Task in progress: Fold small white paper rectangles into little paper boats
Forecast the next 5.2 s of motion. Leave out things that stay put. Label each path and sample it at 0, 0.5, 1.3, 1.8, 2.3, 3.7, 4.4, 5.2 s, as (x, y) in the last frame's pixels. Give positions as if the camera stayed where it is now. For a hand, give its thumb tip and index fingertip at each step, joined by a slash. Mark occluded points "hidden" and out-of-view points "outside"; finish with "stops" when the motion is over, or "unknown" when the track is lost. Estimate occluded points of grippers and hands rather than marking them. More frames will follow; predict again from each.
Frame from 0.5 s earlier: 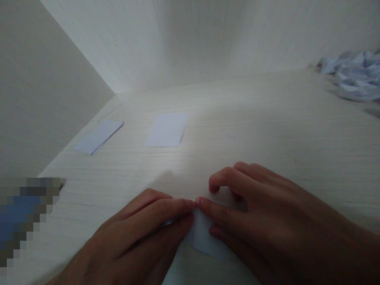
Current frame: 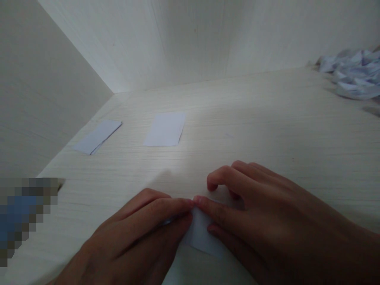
small folded white paper: (198, 229) (198, 231) (192, 222) (200, 220) (215, 222) (212, 234) (208, 237) (206, 237)
right hand: (211, 217)/(202, 213) (216, 214)/(204, 210) (209, 218)/(198, 208) (213, 215)/(184, 174) (220, 216)/(206, 198) (220, 213)/(218, 216) (227, 245)/(214, 259) (231, 241)/(218, 265)

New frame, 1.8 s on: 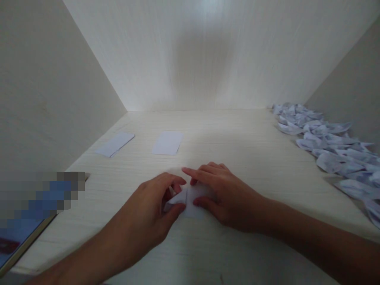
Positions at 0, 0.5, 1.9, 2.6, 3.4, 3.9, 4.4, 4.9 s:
small folded white paper: (188, 199) (196, 196) (194, 208) (192, 207) stops
left hand: (182, 200)/(185, 192) (194, 194)/(188, 195) (184, 207)/(195, 202) (184, 212)/(193, 210) (178, 231)/(191, 208) (181, 233)/(193, 210) (181, 235)/(193, 209) (180, 236)/(193, 209)
right hand: (196, 197)/(180, 171) (199, 193)/(193, 184) (201, 196)/(199, 197) (202, 208)/(194, 216) (204, 208)/(196, 223) (204, 206)/(191, 219) (202, 207)/(189, 216) (198, 214)/(189, 223)

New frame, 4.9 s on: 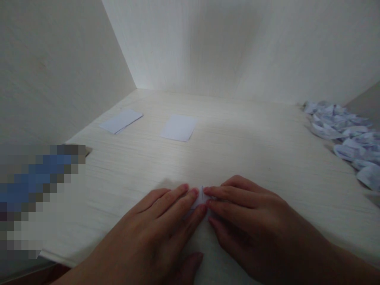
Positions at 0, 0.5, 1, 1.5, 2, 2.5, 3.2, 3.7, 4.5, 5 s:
small folded white paper: (201, 201) (200, 205) (207, 207) (211, 220) (211, 210) (203, 209) hidden hidden hidden hidden
left hand: (188, 235)/(205, 206) (197, 250)/(209, 204) (197, 245)/(205, 207) (200, 232)/(214, 204) (217, 199)/(215, 188) (227, 173)/(221, 168) unknown
right hand: (212, 214)/(199, 222) (218, 219)/(199, 195) (243, 239)/(221, 222) (234, 249)/(219, 220) (215, 271)/(219, 229) (219, 282)/(217, 235) unknown

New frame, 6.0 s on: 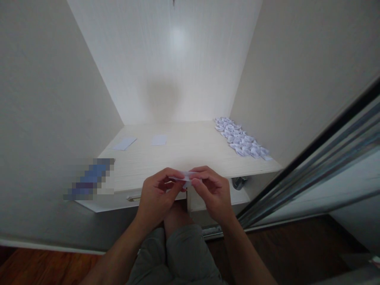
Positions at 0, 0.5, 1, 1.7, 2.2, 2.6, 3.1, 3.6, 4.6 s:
small folded white paper: (186, 178) (187, 179) (185, 185) (185, 183) (186, 184) (183, 187) (177, 189) (174, 190) (179, 174)
left hand: (186, 179)/(185, 178) (187, 176)/(178, 168) (187, 181)/(178, 169) (178, 178)/(170, 173) (179, 188)/(181, 185) (169, 190)/(177, 189) (169, 186)/(171, 187) (167, 182)/(166, 178) (172, 181)/(172, 175)
right hand: (191, 179)/(189, 179) (188, 178)/(197, 166) (189, 182)/(192, 174) (194, 177)/(203, 173) (189, 174)/(195, 175) (183, 179)/(189, 178) (181, 179)/(177, 185) (170, 185)/(175, 190) (177, 174)/(179, 170)

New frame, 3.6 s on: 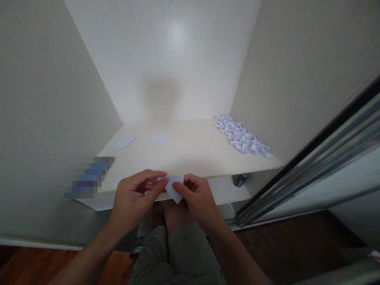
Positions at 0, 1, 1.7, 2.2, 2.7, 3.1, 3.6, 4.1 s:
small folded white paper: (175, 188) (180, 172) (181, 163) (184, 170) (182, 178) (180, 178) (181, 183) (177, 188)
left hand: (168, 180)/(167, 176) (173, 179)/(172, 173) (175, 166)/(167, 167) (174, 167)/(168, 168) (171, 176)/(165, 174) (171, 177)/(167, 177) (171, 183)/(168, 186) (159, 194)/(166, 191)
right hand: (171, 182)/(176, 188) (177, 172)/(180, 168) (189, 158)/(192, 159) (201, 165)/(196, 172) (194, 179)/(192, 178) (188, 178)/(191, 175) (190, 181)/(193, 185) (186, 186)/(189, 186)

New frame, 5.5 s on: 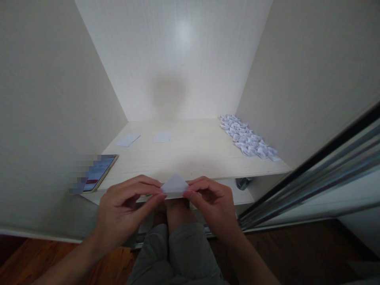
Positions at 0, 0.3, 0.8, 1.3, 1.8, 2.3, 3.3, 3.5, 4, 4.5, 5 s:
small folded white paper: (175, 187) (178, 176) (181, 169) (183, 168) (183, 164) (180, 167) (179, 167) (180, 166) (185, 167) (187, 182) (183, 213)
left hand: (162, 194)/(164, 195) (169, 183)/(165, 181) (172, 171)/(166, 171) (175, 171)/(170, 170) (175, 169)/(170, 168) (173, 172)/(169, 170) (178, 170)/(171, 167) (177, 169)/(171, 167) (176, 173)/(165, 166) (176, 187)/(167, 186) (162, 207)/(160, 207)
right hand: (185, 192)/(187, 193) (184, 180)/(191, 181) (180, 174)/(186, 171) (178, 173)/(184, 164) (189, 170)/(198, 170) (188, 170)/(194, 172) (182, 169)/(185, 165) (186, 167)/(188, 165) (192, 170)/(197, 165) (198, 180)/(201, 180) (198, 210)/(203, 207)

